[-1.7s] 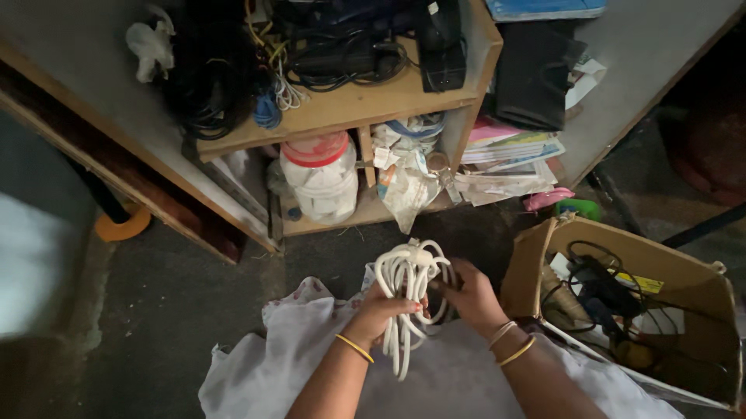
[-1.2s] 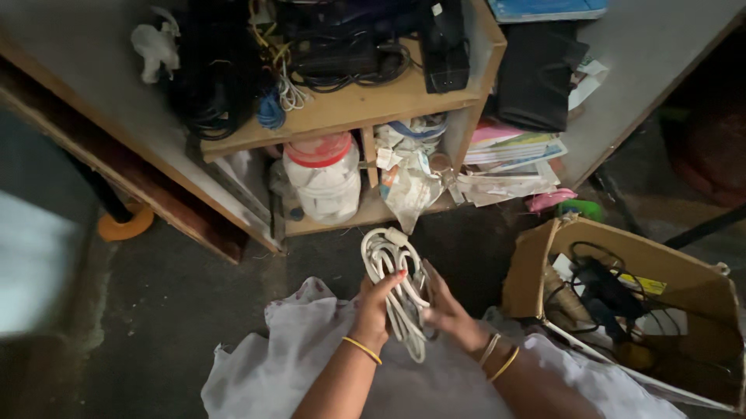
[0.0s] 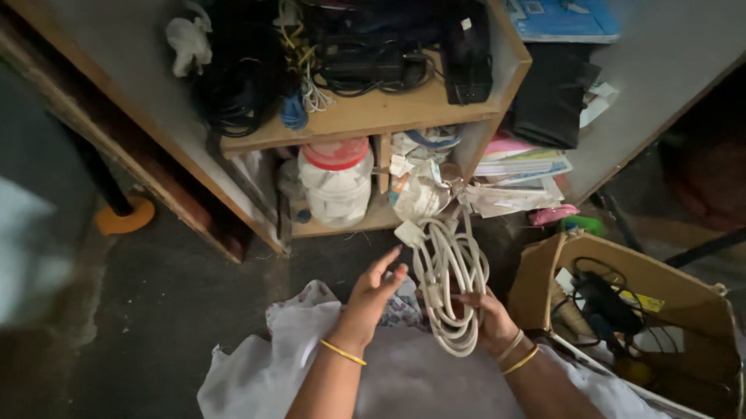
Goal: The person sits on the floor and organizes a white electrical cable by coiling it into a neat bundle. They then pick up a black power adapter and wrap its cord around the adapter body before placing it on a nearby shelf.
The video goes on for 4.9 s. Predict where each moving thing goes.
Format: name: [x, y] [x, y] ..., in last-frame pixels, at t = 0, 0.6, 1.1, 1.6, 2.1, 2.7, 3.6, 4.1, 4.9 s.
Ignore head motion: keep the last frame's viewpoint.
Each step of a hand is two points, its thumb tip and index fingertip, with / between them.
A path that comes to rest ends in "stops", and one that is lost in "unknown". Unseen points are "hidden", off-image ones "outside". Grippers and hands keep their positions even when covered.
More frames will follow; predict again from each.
coiled white power cable: [451, 279] [434, 284] [426, 277] [432, 221] [405, 73] [285, 24] [296, 81] stops
black power adapter with cord: [608, 303] [608, 303] [608, 303] [608, 303] [608, 303] [608, 303] [608, 303] [608, 314] [608, 326]
left hand: [399, 272]/[397, 254] [417, 276]/[411, 260] [400, 261]/[395, 245] [363, 252]/[361, 235] [369, 254]/[363, 237] [375, 263]/[366, 237] [394, 265]/[383, 243] [418, 296]/[408, 274] [440, 317]/[431, 289]
right hand: [464, 299]/[441, 275] [450, 300]/[445, 265] [425, 294]/[427, 251] [418, 245]/[428, 200] [375, 104]/[408, 30] [288, 64]/[276, 9] [414, 244]/[418, 209] [624, 283]/[636, 259] [613, 328]/[629, 312]

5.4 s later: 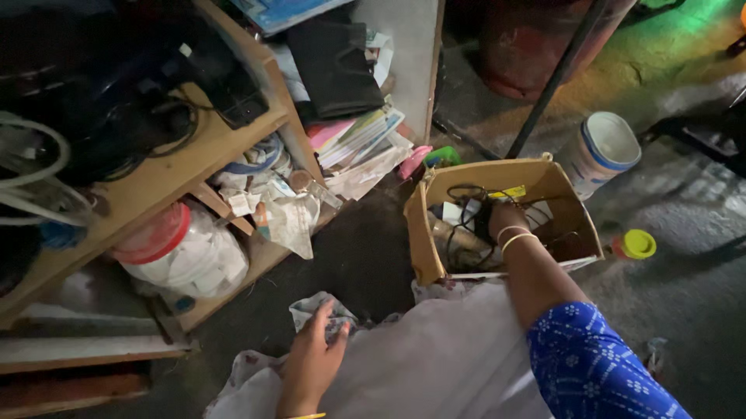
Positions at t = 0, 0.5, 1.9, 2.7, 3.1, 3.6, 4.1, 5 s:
black power adapter with cord: [486, 219] [481, 218] [304, 354] hidden hidden [97, 404] [112, 394] [167, 365]
left hand: [346, 327]/[330, 301] [342, 327]/[331, 302] [299, 336]/[307, 312] [96, 407]/[102, 382] [90, 407]/[99, 383] [88, 405]/[103, 380] [119, 406]/[141, 373] [179, 382]/[157, 364]
right hand: [496, 212]/[499, 209] [490, 206]/[496, 204] [342, 346]/[316, 320] [383, 261]/[380, 227] [407, 272]/[405, 261] [343, 402]/[357, 392] [353, 357]/[348, 349] [367, 301]/[373, 295]

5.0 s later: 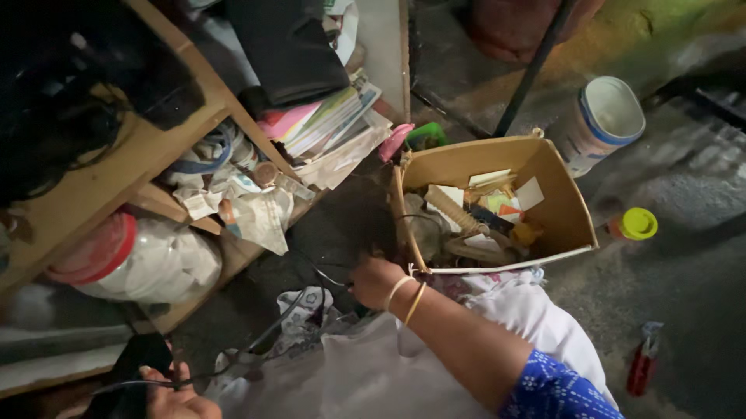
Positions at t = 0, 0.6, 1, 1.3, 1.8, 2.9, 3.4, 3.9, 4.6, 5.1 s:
black power adapter with cord: [134, 375] [139, 373] [138, 374] [140, 380] [134, 380] [138, 376] [127, 380] [122, 390] stops
curved dark blue plastic device: [491, 220] [491, 220] [491, 220] [492, 220] [495, 220] [429, 232] [387, 292] [379, 257] [376, 202] [313, 341]
open cardboard box: [493, 206] [493, 206] [493, 206] [493, 206] [493, 206] [493, 206] [493, 206] [497, 202] [540, 185] [536, 178]
left hand: [163, 381]/[141, 363] [154, 373]/[151, 359] [151, 373]/[144, 359] [148, 374]/[139, 360] [146, 380]/[136, 366] [155, 355]/[158, 352] [139, 355]/[149, 350] [135, 360]/[148, 353] [137, 356]/[140, 350] [133, 360]/[135, 356]
right hand: [353, 292]/[360, 285] [344, 292]/[314, 260] [508, 219]/[517, 209] [479, 224]/[477, 220] [475, 196]/[485, 185] [446, 165]/[417, 181] [359, 271]/[371, 253] [359, 234]/[377, 209] [405, 173]/[408, 163] [327, 362]/[290, 326]

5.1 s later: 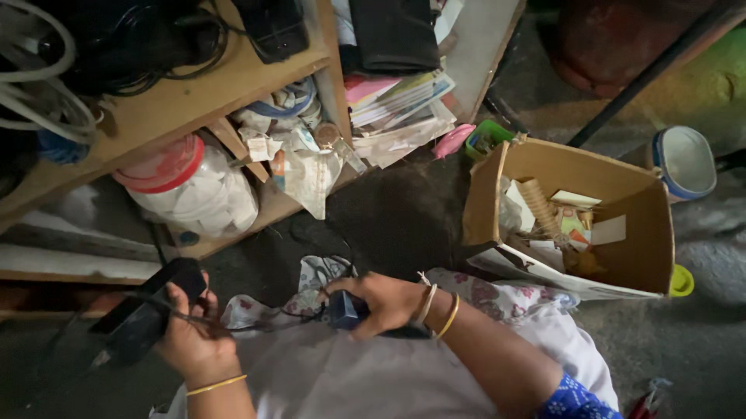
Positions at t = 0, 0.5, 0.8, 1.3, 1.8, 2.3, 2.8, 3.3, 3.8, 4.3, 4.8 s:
black power adapter with cord: [149, 310] [161, 295] [178, 288] [176, 289] [84, 343] [110, 323] [122, 315] [132, 300] [154, 288] [168, 288] [130, 306]
curved dark blue plastic device: [361, 314] [408, 252] [426, 235] [421, 228] [411, 224] [404, 223] [387, 222] [378, 226] [384, 223] [385, 229] [382, 230]
left hand: [172, 285]/[170, 281] [181, 272]/[180, 271] [206, 270]/[197, 267] [210, 277]/[196, 272] [104, 313]/[53, 335] [125, 309]/[80, 320] [122, 317]/[85, 323] [164, 297]/[112, 302] [161, 283]/[152, 294] [138, 292]/[152, 275] [120, 311]/[159, 269]
right hand: [358, 339]/[326, 294] [406, 209]/[404, 206] [440, 188]/[416, 197] [440, 185]/[413, 190] [425, 196]/[430, 191] [389, 217]/[419, 194] [372, 230]/[389, 202] [374, 241]/[378, 205] [374, 228]/[393, 193] [375, 236]/[389, 203] [377, 240]/[383, 201]

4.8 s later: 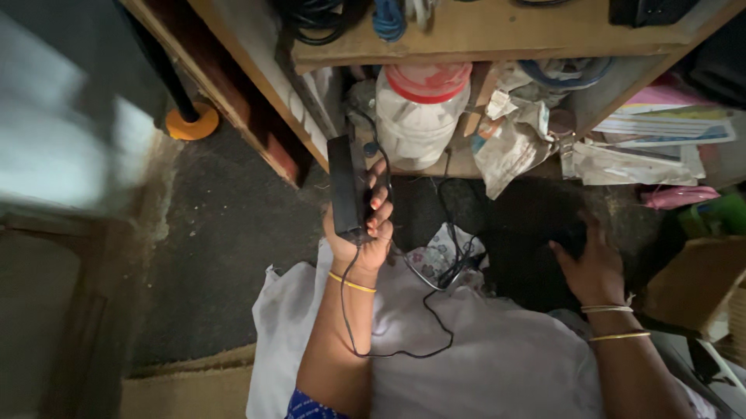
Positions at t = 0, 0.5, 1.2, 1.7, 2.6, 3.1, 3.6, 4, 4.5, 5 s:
black power adapter with cord: [347, 189] [366, 188] [463, 215] [449, 221] [441, 220] [408, 193] [403, 202] [410, 192] [408, 190] [406, 183]
curved dark blue plastic device: [564, 236] [584, 234] [552, 324] [542, 325] [527, 299] [544, 280] [615, 163] outside outside outside
left hand: [339, 188]/[381, 168] [342, 186]/[380, 173] [486, 231]/[458, 199] [464, 226]/[440, 205] [455, 222]/[434, 206] [415, 194]/[402, 182] [410, 197]/[404, 187] [415, 185]/[408, 182] [412, 185]/[407, 178] [411, 185]/[406, 172]
right hand: [552, 244]/[583, 208] [574, 238]/[604, 208] [510, 278]/[501, 282] [499, 283]/[497, 285] [489, 291]/[493, 282] [567, 253]/[563, 225] [623, 184]/[666, 145] outside [576, 38]/outside [562, 137]/[580, 122]

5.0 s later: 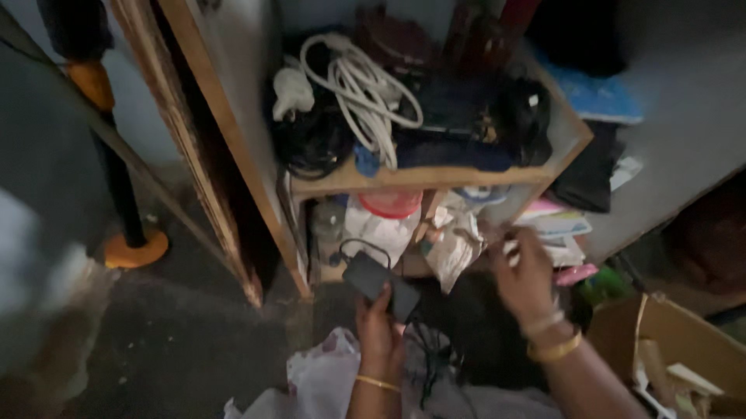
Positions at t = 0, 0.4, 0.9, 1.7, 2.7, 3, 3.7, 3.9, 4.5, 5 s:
black power adapter with cord: [381, 286] [398, 308] [401, 322] [393, 345] [424, 340] [476, 369] [506, 413] [502, 412] [451, 385] [405, 365]
left hand: [386, 287]/[379, 276] [410, 301]/[392, 287] [405, 309]/[380, 285] [395, 324]/[391, 309] [454, 365]/[424, 311] [471, 380]/[484, 339] outside/[520, 399] outside/[511, 401] [455, 417]/[470, 372] [362, 336]/[407, 324]
right hand: [493, 242]/[502, 231] [447, 344]/[446, 337] [443, 368]/[443, 370] [442, 407]/outside [461, 389]/[466, 368] [519, 398]/[518, 365] [548, 413]/[549, 402] [547, 408]/[546, 395] [564, 375]/[558, 350] [523, 369]/[523, 344]

